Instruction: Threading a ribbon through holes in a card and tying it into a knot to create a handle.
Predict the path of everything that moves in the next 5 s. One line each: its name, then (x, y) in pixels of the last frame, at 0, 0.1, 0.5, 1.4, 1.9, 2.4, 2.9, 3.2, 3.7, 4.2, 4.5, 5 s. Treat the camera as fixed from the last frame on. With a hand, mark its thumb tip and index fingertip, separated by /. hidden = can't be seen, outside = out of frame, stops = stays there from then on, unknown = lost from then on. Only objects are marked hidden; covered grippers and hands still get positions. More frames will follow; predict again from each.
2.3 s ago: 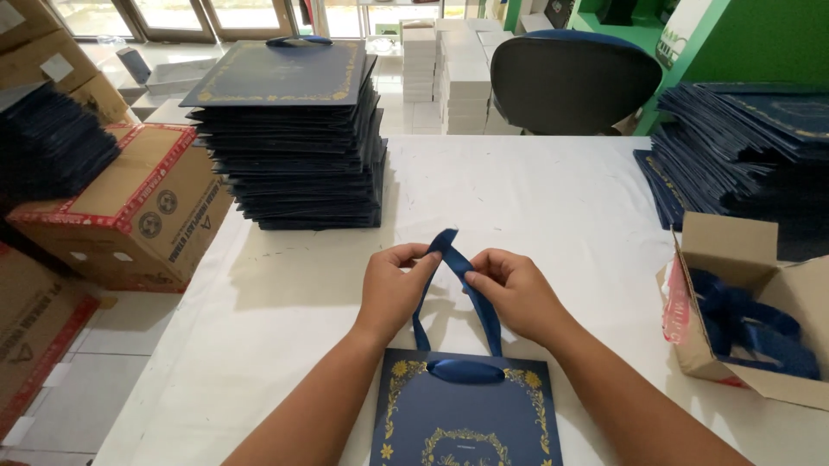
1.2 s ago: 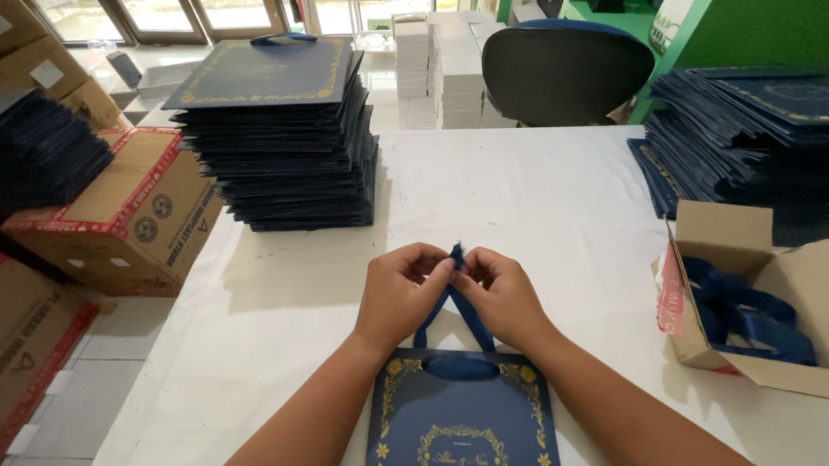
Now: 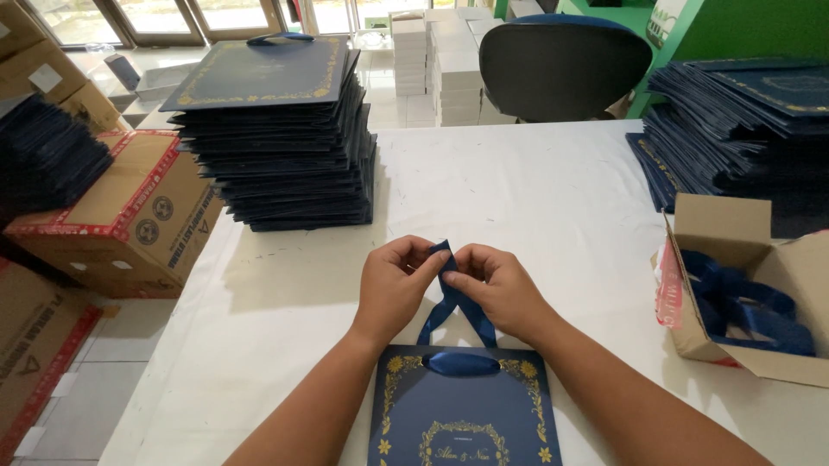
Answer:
navy paper bag with gold border: (462, 431) (462, 431) (462, 431) (462, 431) (462, 431) (462, 431) (462, 431) (462, 431) (462, 431) (452, 424) (450, 416) (450, 400)
blue satin ribbon: (452, 295) (453, 294) (462, 292) (457, 294) (445, 292) (440, 287) (436, 288) (432, 288) (439, 286) (437, 284) (437, 283) (435, 266)
left hand: (446, 252)/(446, 253) (447, 253)/(446, 254) (440, 251)/(456, 248) (456, 268)/(461, 265) (444, 252)/(453, 255) (431, 238)/(442, 233) (438, 239)/(444, 235) (428, 233)/(435, 228) (436, 233)/(440, 232) (425, 228)/(429, 225) (418, 225)/(421, 226) (419, 218)/(425, 221)
right hand: (448, 276)/(445, 277) (448, 279)/(445, 279) (450, 271)/(451, 272) (452, 281)/(452, 280) (447, 286)/(438, 287) (441, 292)/(434, 289) (439, 288)/(440, 281) (441, 287)/(438, 284) (429, 293)/(446, 293) (439, 292)/(437, 287) (442, 292)/(442, 280) (453, 281)/(428, 301)

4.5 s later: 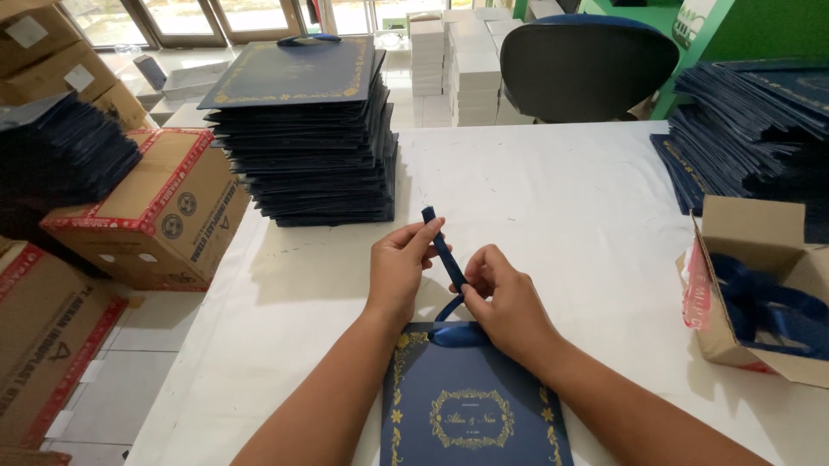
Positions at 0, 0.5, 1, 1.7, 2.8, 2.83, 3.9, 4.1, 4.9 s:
navy paper bag with gold border: (471, 412) (472, 396) (484, 361) (475, 368) stops
blue satin ribbon: (459, 281) (457, 264) (468, 260) (457, 278) (458, 272) (458, 272) (478, 282) (471, 275) (475, 268)
left hand: (441, 223)/(443, 224) (443, 216)/(448, 220) (456, 236)/(454, 230) (439, 282)/(450, 232) (455, 277)/(470, 216) (455, 276)/(470, 217) (470, 265)/(439, 190) (452, 246)/(413, 197) (471, 254)/(474, 253)
right hand: (463, 290)/(463, 278) (475, 279)/(449, 299) (471, 259)/(479, 271) (452, 284)/(455, 290) (473, 278)/(467, 288) (473, 277)/(467, 288) (474, 269)/(466, 259) (478, 267)/(473, 260) (482, 262)/(478, 253)

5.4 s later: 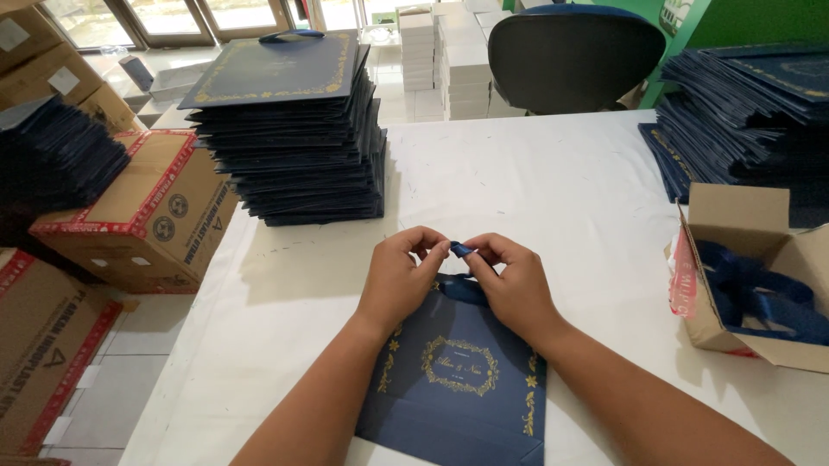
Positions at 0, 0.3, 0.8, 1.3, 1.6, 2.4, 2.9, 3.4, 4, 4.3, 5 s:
blue satin ribbon: (460, 259) (461, 258) (459, 259) (461, 258) (457, 261) (470, 254) (473, 262) (470, 264) (469, 273) stops
left hand: (449, 241)/(450, 246) (448, 240)/(452, 246) (446, 238)/(453, 247) (450, 240)/(456, 253) (444, 242)/(450, 254) (480, 270)/(481, 256) (473, 269)/(472, 270) (471, 270)/(470, 272) (460, 251)/(470, 245) stops
right hand: (469, 254)/(463, 248) (468, 258)/(462, 262) (466, 257)/(458, 262) (471, 256)/(459, 270) (468, 261)/(458, 278) (462, 262)/(466, 257) (464, 258)/(467, 250) (472, 247)/(475, 244) (480, 239)/(475, 226) (479, 241)/(473, 236) (486, 240)/(485, 252)

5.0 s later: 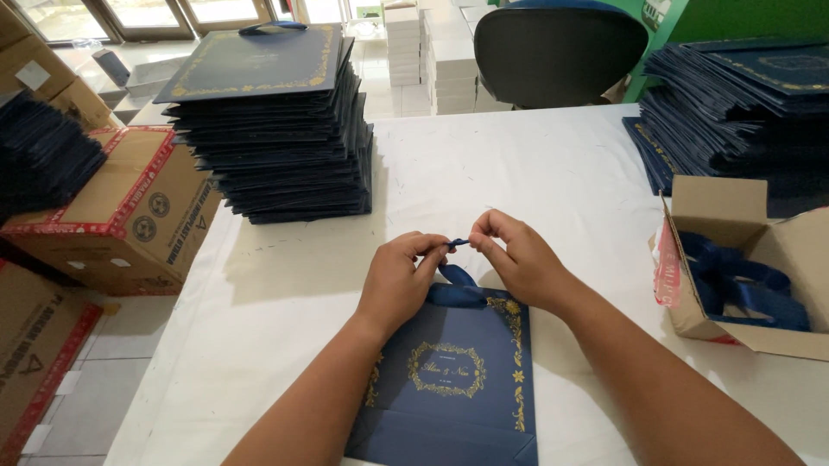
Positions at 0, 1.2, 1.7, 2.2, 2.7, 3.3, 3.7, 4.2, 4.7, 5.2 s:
navy paper bag with gold border: (446, 370) (446, 370) (446, 370) (446, 370) (446, 370) (513, 393) outside outside outside (513, 369)
blue satin ribbon: (456, 272) (455, 272) (456, 274) (460, 274) (467, 263) (562, 232) outside outside outside (498, 270)
left hand: (443, 249)/(454, 242) (449, 250)/(458, 247) (450, 252)/(460, 251) (454, 254)/(461, 252) (446, 250)/(440, 256) (449, 322)/(440, 304) outside outside outside (429, 302)/(427, 297)
right hand: (474, 235)/(473, 247) (466, 253)/(463, 241) (475, 233)/(468, 239) (460, 262)/(458, 249) (473, 243)/(472, 231) (564, 200)/(603, 134) outside/(688, 425) outside outside outside

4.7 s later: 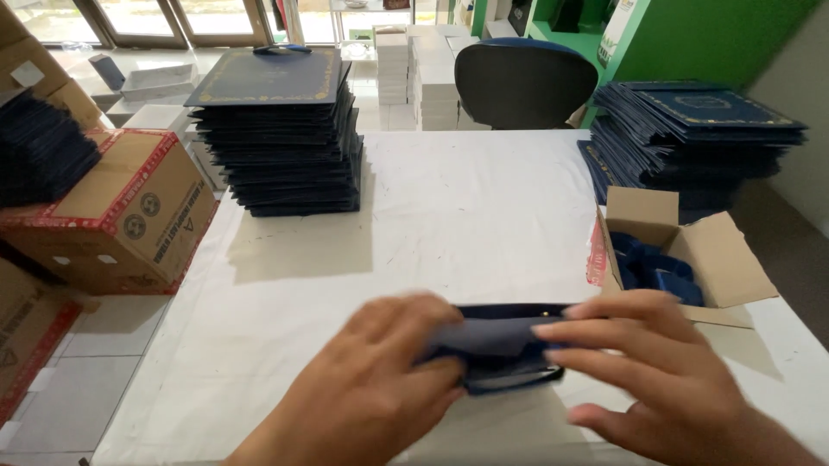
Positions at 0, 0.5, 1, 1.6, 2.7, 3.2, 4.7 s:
navy paper bag with gold border: (499, 349) (464, 293) (478, 274) (465, 309) (450, 313) stops
blue satin ribbon: (486, 366) (458, 230) hidden hidden hidden hidden hidden
blue satin ribbon: hidden hidden hidden hidden (738, 243) (655, 81) (516, 211)
left hand: (463, 386)/(452, 371) (405, 252)/(404, 251) (365, 265)/(337, 223) (473, 303)/(463, 254) (456, 309)/(443, 258) (454, 279)/(431, 218) (445, 269)/(433, 279)
right hand: (567, 422)/(560, 360) (599, 358)/(694, 299) (476, 351)/(477, 283) (646, 272)/(647, 259) (766, 191)/(769, 207) (599, 169)/(577, 179) (452, 265)/(447, 223)

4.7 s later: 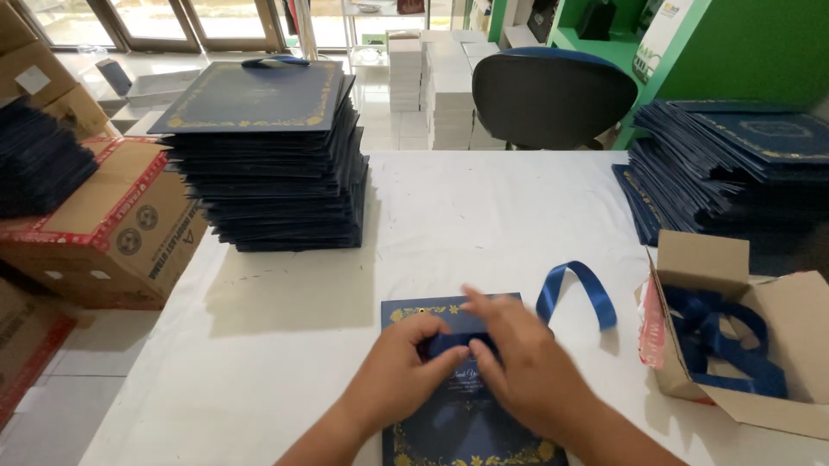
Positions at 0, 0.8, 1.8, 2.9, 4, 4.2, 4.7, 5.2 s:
navy paper bag with gold border: (469, 386) (469, 386) (469, 386) (469, 386) (468, 382) (466, 389) (483, 425) (489, 423)
blue satin ribbon: (557, 278) (552, 273) (551, 275) (565, 282) (573, 272) (583, 275) (588, 289) (586, 290)
left hand: (465, 346)/(450, 357) (453, 327)/(454, 296) (454, 339)/(461, 340) (448, 346)/(463, 349) (487, 328)/(484, 293) (483, 328)/(483, 291) (445, 328)/(485, 330) (461, 332)/(486, 329)
right hand: (474, 342)/(468, 287) (480, 332)/(472, 323) (474, 350)/(467, 340) (471, 343)/(464, 343) (523, 299)/(530, 298) (500, 317)/(502, 320) (488, 340)/(491, 343) (487, 342)/(491, 345)

